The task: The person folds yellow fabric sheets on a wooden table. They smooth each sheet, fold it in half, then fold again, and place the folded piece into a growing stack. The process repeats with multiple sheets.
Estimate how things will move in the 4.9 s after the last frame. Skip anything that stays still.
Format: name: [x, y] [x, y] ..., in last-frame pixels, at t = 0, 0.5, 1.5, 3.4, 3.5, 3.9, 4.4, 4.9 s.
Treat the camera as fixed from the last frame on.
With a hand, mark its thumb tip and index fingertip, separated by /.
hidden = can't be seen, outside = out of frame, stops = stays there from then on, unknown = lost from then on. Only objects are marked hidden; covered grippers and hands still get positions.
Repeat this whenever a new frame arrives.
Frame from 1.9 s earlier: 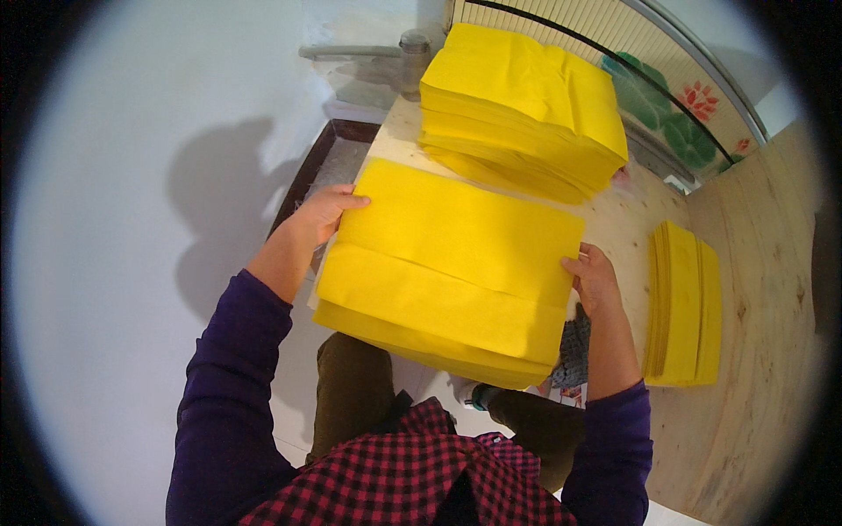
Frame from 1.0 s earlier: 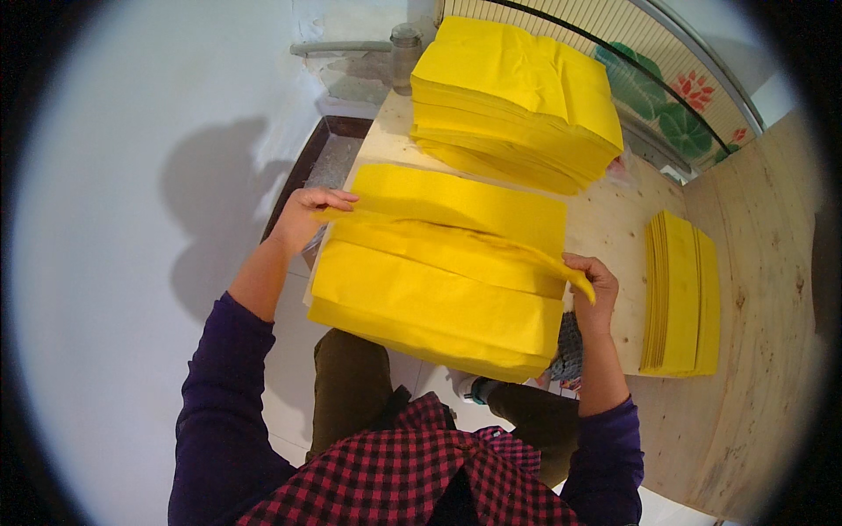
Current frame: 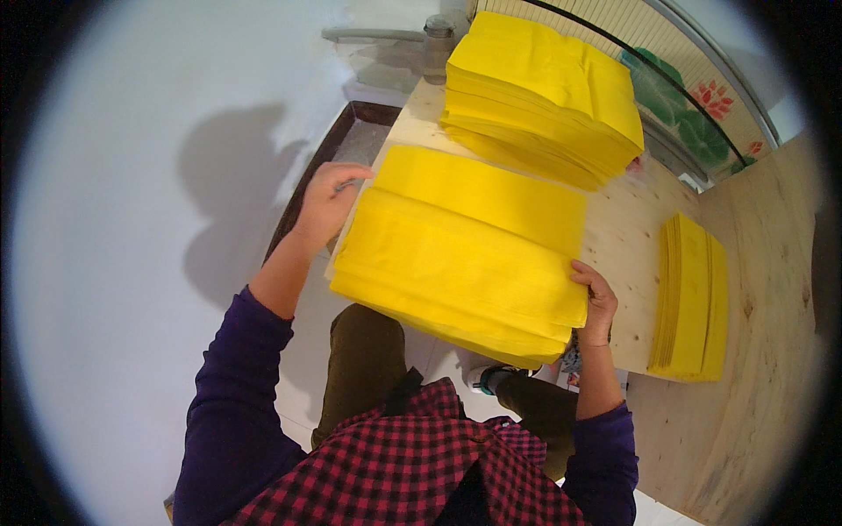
left hand: [349, 189]/[368, 177] [454, 247]/[457, 213] [452, 248]/[454, 214] [455, 261]/[456, 225] [455, 261]/[456, 226] [447, 264]/[453, 230] [454, 256]/[450, 224] [463, 242]/[439, 201]
right hand: [568, 285]/[572, 276] [579, 281]/[575, 269] [608, 274]/[581, 252] [481, 269]/[514, 234] [476, 267]/[510, 233] [446, 260]/[487, 227] unknown

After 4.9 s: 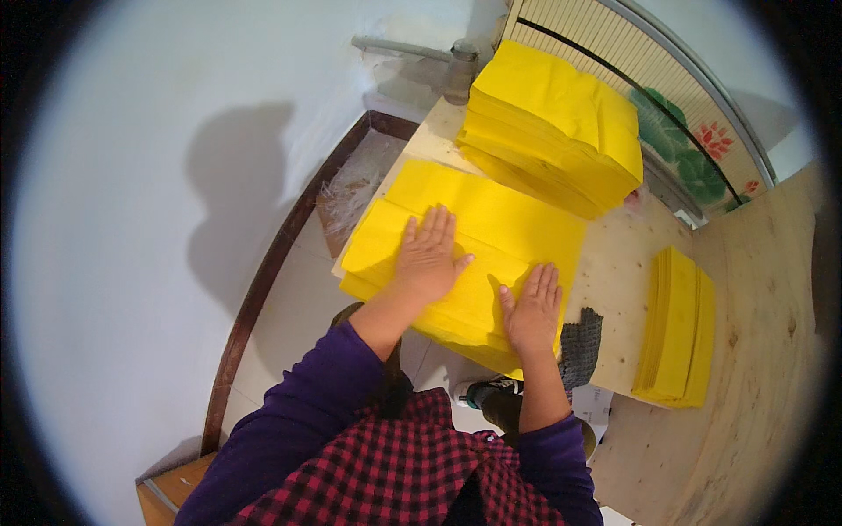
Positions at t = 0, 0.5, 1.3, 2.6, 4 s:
folded yellow fabric sheets: [454, 274] [456, 272] [462, 278] [457, 276] [424, 256]
left hand: [467, 255]/[448, 215] [436, 240]/[406, 202] [438, 236]/[411, 199] [454, 247]/[440, 212] [321, 250]/[306, 223]
right hand: [503, 288]/[543, 266] [462, 272]/[505, 245] [512, 289]/[550, 269] [473, 280]/[507, 252] [459, 238]/[470, 226]

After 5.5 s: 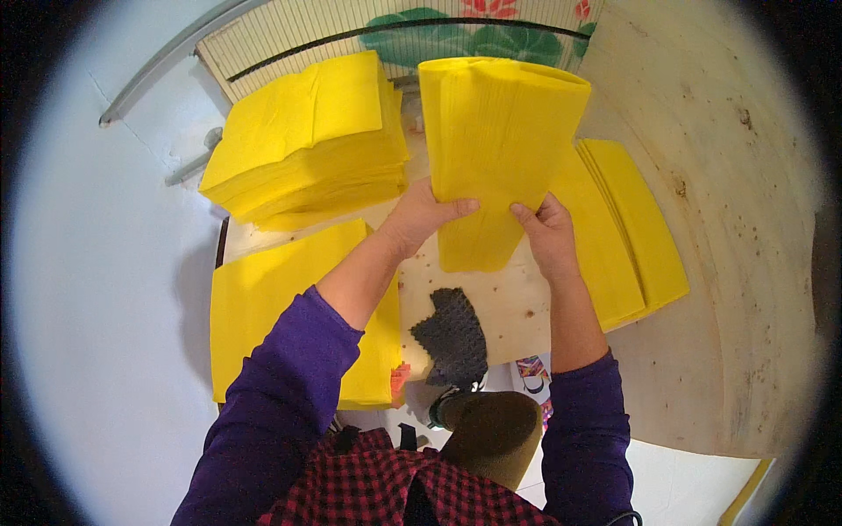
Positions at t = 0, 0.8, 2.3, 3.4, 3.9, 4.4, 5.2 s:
folded yellow fabric sheets: [497, 151] [488, 239] [587, 233] [645, 228] [647, 227] [652, 233] [656, 235]
left hand: [478, 202]/[477, 183] [466, 223]/[472, 226] [562, 198]/[566, 193] [624, 215]/[604, 181] [625, 220]/[616, 193] [613, 214]/[625, 196] [613, 232]/[619, 228]
right hand: [512, 204]/[510, 186] [505, 224]/[518, 205] [626, 276]/[634, 266] [674, 262]/[679, 254] [687, 270]/[694, 260] [686, 310]/[691, 297] [682, 307]/[689, 295]

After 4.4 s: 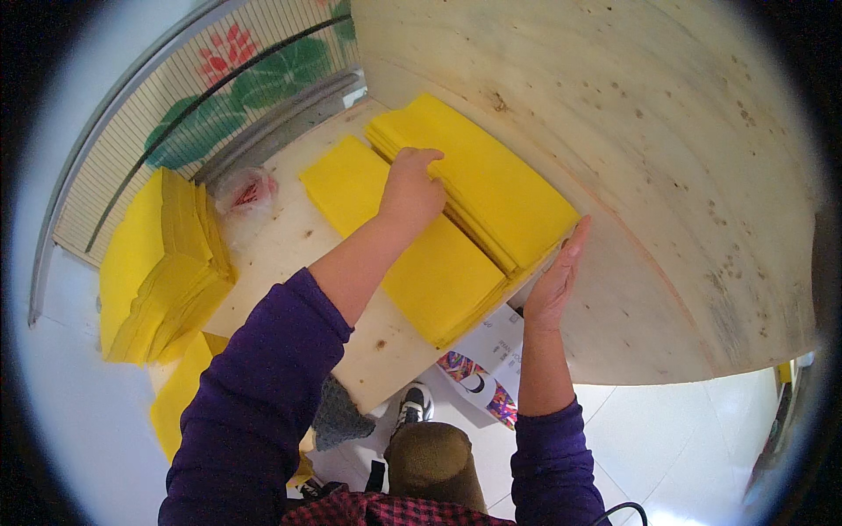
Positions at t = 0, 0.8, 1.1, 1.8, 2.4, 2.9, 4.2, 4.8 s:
folded yellow fabric sheets: [484, 178] [491, 176] [488, 179] [484, 176] [483, 176] [462, 160] stops
flat yellow fabric sheets: [178, 401] [178, 401] [178, 401] [178, 401] [178, 401] [178, 401] [178, 401] [214, 432]
left hand: [432, 183]/[436, 154] [443, 202]/[452, 191] [443, 204]/[450, 193] [448, 205]/[465, 184] [448, 214]/[466, 193] [220, 347]/[205, 311] [186, 494]/[180, 484] [169, 430]/[179, 418]
right hand: [577, 244]/[585, 218] [569, 244]/[581, 217] [566, 242]/[580, 218] [564, 231]/[579, 217] [563, 232]/[576, 216] [458, 361]/[469, 329] [253, 411]/[253, 382] [270, 437]/[278, 393]

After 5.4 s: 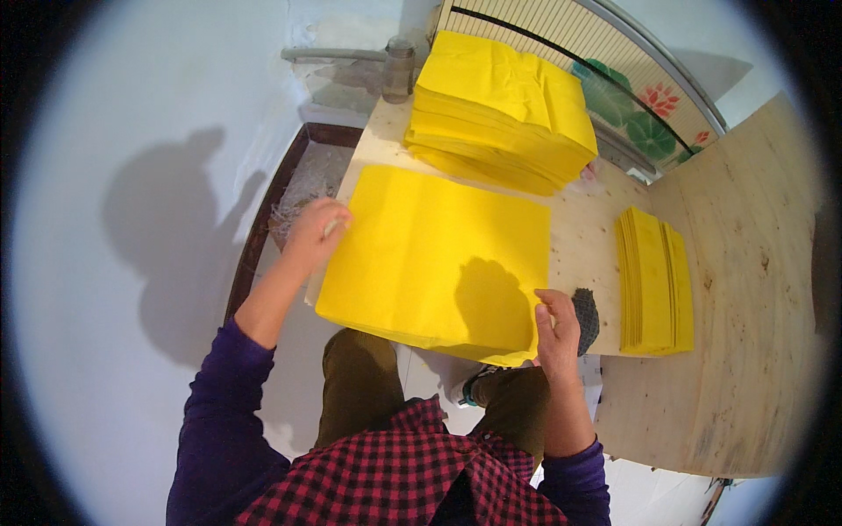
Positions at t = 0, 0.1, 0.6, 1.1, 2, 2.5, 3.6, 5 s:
left hand: [348, 226]/[347, 215] [357, 250]/[359, 240] [360, 222]/[363, 215] [366, 196]/[352, 187] [367, 205]/[368, 200] [364, 229]/[367, 221] [372, 217]/[377, 208] [364, 248]/[371, 241]
right hand: [537, 310]/[541, 296] [522, 303]/[524, 292] [524, 278]/[528, 262] [532, 300]/[553, 287] [524, 280]/[527, 267] [523, 285]/[523, 273] [526, 257]/[529, 244] [512, 277]/[515, 261]

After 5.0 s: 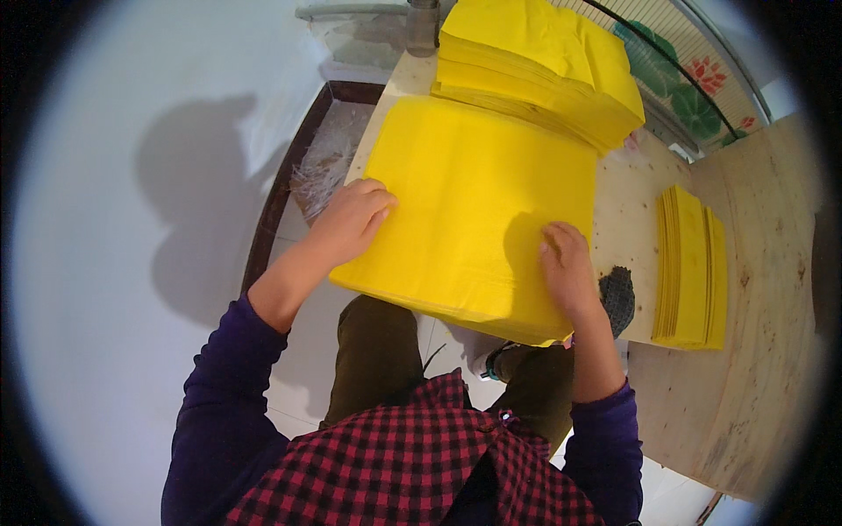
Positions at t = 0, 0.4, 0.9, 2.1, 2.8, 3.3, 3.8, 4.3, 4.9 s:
left hand: [383, 211]/[391, 203] [376, 220]/[386, 205] [359, 246]/[369, 230] [349, 240]/[362, 230] [352, 233]/[362, 225] [350, 244]/[358, 237] [330, 220]/[339, 200] [350, 235]/[348, 198] [521, 279]/[542, 260]
right hand: [547, 249]/[550, 231] [567, 254]/[568, 235] [585, 328]/[586, 310] [572, 298]/[574, 286] [562, 292]/[565, 277] [582, 290]/[585, 280] [591, 284]/[598, 266] [587, 287]/[593, 270] [558, 312]/[580, 287]

